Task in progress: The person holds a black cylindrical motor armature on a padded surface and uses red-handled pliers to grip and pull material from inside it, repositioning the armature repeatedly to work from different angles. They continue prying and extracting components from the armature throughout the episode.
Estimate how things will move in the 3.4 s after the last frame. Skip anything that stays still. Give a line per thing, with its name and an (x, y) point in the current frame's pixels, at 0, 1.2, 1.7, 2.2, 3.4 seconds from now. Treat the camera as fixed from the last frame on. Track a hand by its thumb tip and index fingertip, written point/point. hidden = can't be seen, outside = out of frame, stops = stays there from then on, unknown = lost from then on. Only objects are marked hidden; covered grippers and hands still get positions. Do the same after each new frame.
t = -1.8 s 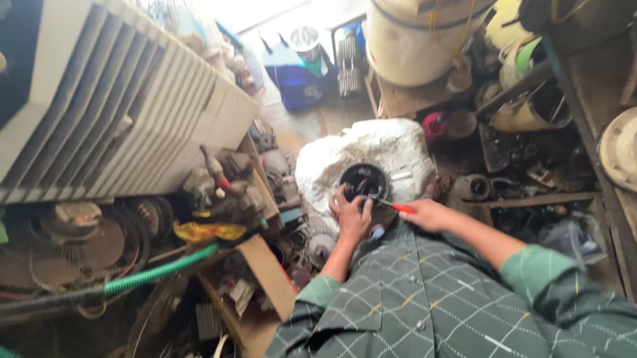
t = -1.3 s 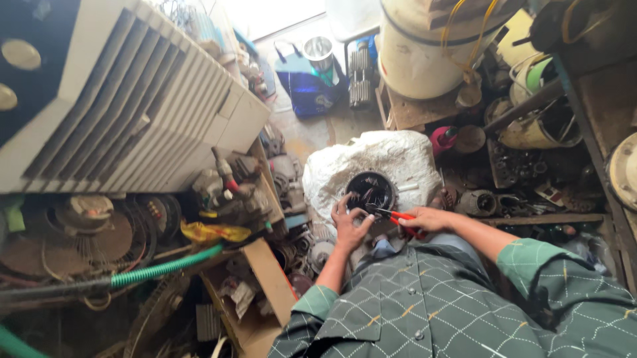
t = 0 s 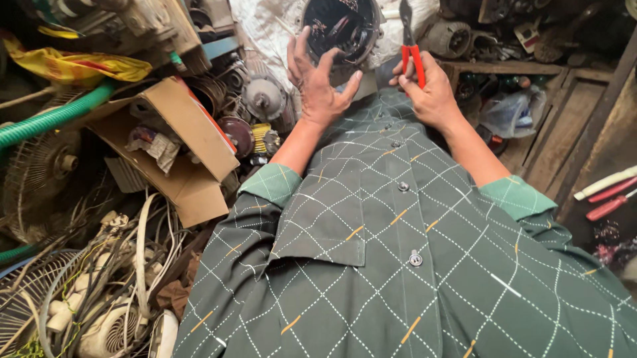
red-handled pliers: (410, 48) (386, 71) (382, 66) (375, 66) (370, 67)
black cylindrical motor armature: (341, 28) (344, 34) (346, 41) (344, 63) (343, 58)
left hand: (357, 72)/(338, 50) (346, 49)/(342, 48) (344, 47)/(340, 51) (333, 52)/(329, 61) (331, 50)/(327, 58)
right hand: (403, 76)/(408, 74) (391, 86)/(384, 79) (387, 79)/(385, 80) (374, 77)/(383, 86) (372, 77)/(375, 85)

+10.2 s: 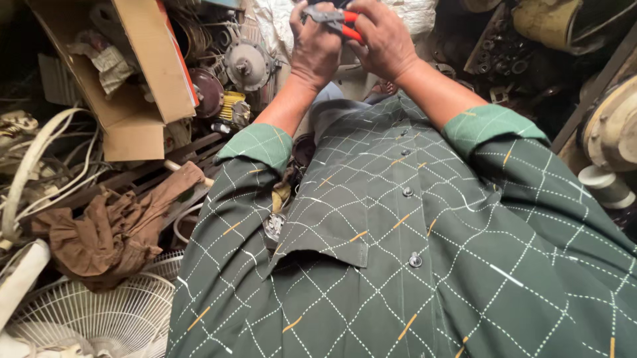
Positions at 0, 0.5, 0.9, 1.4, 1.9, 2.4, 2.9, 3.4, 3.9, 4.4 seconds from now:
red-handled pliers: (338, 20) (406, 45) (426, 58) (393, 50) (355, 57) (349, 67) (349, 61) (350, 66) (353, 63) (355, 63)
black cylindrical motor armature: (338, 20) (342, 8) outside (339, 0) (335, 6) (339, 9) (340, 14) (341, 30) (342, 29) (341, 37)
left hand: (339, 34)/(342, 16) (349, 43)/outside (337, 27)/(330, 8) (337, 7)/outside (322, 33)/outside (322, 26)/(327, 21) (326, 21)/(329, 19) (327, 17)/(323, 15) (328, 21)/(319, 20) (329, 24)/(322, 21)
right hand: (351, 43)/(351, 22) (399, 62)/(399, 50) (412, 69)/(418, 68) (385, 69)/(386, 61) (350, 73)/(344, 67) (346, 82)/(339, 80) (345, 76)/(340, 75) (347, 74)/(341, 78) (348, 70)/(344, 78) (350, 72)/(346, 83)

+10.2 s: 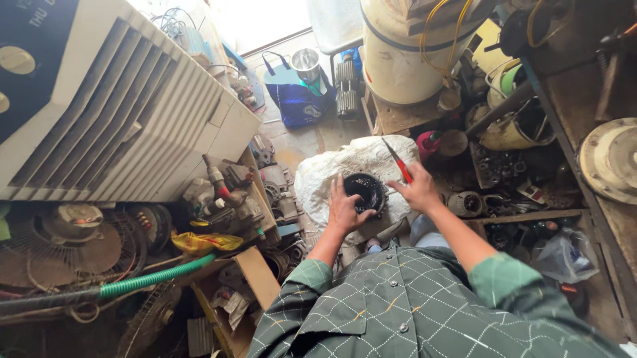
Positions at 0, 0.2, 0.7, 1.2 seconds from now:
red-handled pliers: (400, 164) (420, 187) (425, 204) (417, 220)
black cylindrical motor armature: (362, 196) (363, 197) (360, 202) (372, 223)
left hand: (375, 213)/(362, 200) (370, 207)/(359, 195) (338, 207)/(332, 194) (366, 238)/(360, 225)
right hand: (387, 183)/(405, 179) (405, 201)/(422, 200) (421, 223)/(426, 218) (417, 234)/(417, 231)

